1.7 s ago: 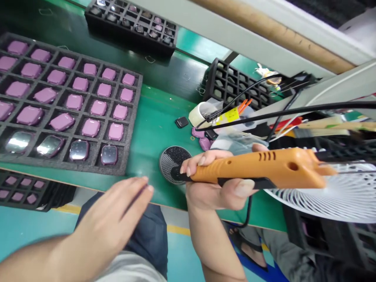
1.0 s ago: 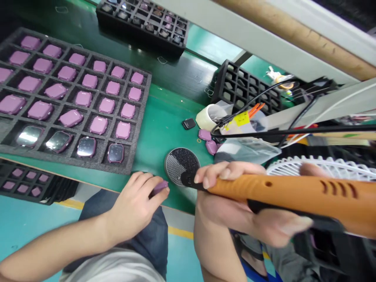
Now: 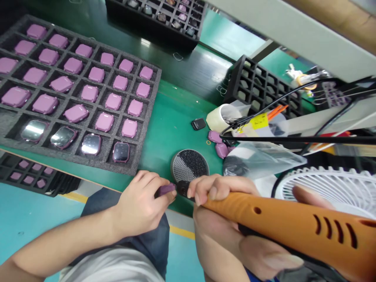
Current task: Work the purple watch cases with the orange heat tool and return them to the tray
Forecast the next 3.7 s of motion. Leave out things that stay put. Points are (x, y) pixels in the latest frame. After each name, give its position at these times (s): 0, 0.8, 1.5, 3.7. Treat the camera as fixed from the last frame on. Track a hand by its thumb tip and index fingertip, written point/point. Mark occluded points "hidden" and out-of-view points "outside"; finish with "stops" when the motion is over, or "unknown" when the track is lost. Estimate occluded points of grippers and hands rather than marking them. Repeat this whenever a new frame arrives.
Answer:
orange electric tool: (288, 222) (295, 206) (299, 196) (290, 228)

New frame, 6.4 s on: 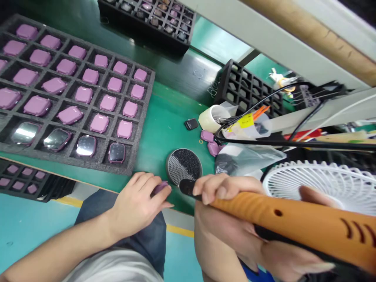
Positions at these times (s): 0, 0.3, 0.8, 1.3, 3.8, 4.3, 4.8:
orange electric tool: (297, 222) (289, 191) (280, 188) (295, 215) hidden (302, 186) (278, 182)
purple watch case: (160, 187) (163, 185) (164, 186) (163, 189) outside stops
purple watch case: hidden hidden hidden hidden outside (56, 156) (148, 192)
left hand: (169, 200)/(170, 188) (164, 199)/(170, 188) (159, 200)/(169, 191) (170, 202)/(171, 192) outside unknown
right hand: (333, 257)/(288, 183) (301, 214)/(287, 164) (293, 206)/(277, 163) outside/(309, 185) unknown

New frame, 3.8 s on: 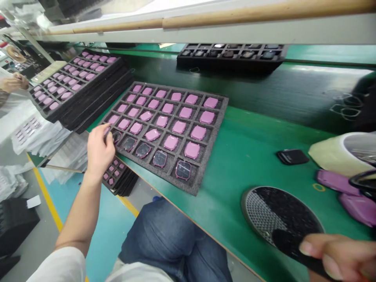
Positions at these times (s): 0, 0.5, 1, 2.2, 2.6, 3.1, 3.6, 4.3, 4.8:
purple watch case: (107, 132) (143, 163) (218, 227) (238, 233) (238, 233) (237, 234) (239, 231) (243, 234) (239, 235)

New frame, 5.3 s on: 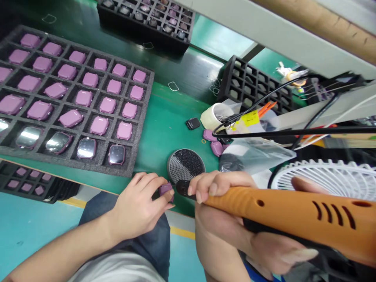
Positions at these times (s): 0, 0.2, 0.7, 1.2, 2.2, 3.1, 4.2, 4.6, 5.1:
orange electric tool: (288, 214) (280, 211) (285, 201) (288, 192) (275, 185) (277, 213) (293, 192) (280, 184) (301, 217)
right hand: (319, 250)/(231, 190) (309, 245)/(224, 192) unknown

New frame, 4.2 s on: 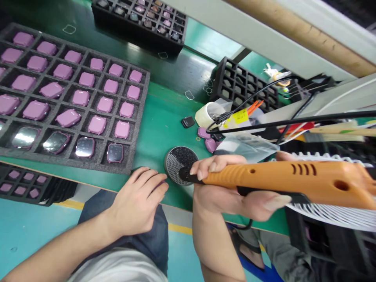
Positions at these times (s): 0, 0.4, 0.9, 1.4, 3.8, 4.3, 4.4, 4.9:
orange electric tool: (276, 180) (265, 173) (282, 199) (266, 190) hidden (298, 178) (301, 179) (262, 170)
purple watch case: (160, 183) (160, 182) (161, 183) (162, 181) hidden outside outside hidden
purple watch case: hidden hidden hidden hidden outside (69, 139) (91, 150) (165, 185)
left hand: (162, 197)/(169, 188) (164, 197)/(167, 186) (166, 196)/(170, 188) (166, 197)/(169, 189) outside unknown
right hand: (296, 196)/(257, 149) (279, 187)/(264, 152) (312, 231)/(278, 168) (284, 214)/(229, 167) unknown

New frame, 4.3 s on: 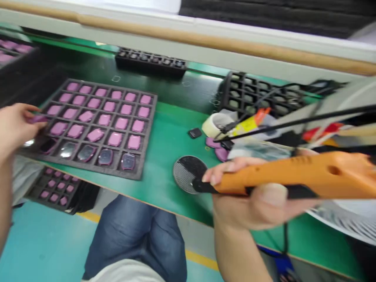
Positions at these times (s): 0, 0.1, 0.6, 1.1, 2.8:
orange electric tool: (288, 177) (287, 177) (254, 171) (252, 172) (234, 183)
purple watch case: (96, 151) (111, 159) (175, 195) (170, 191) (169, 193)
right hand: (271, 182)/(311, 164) (272, 178)/(302, 163) (258, 181)/(253, 157) (258, 185)/(254, 154) (239, 210)/(228, 161)

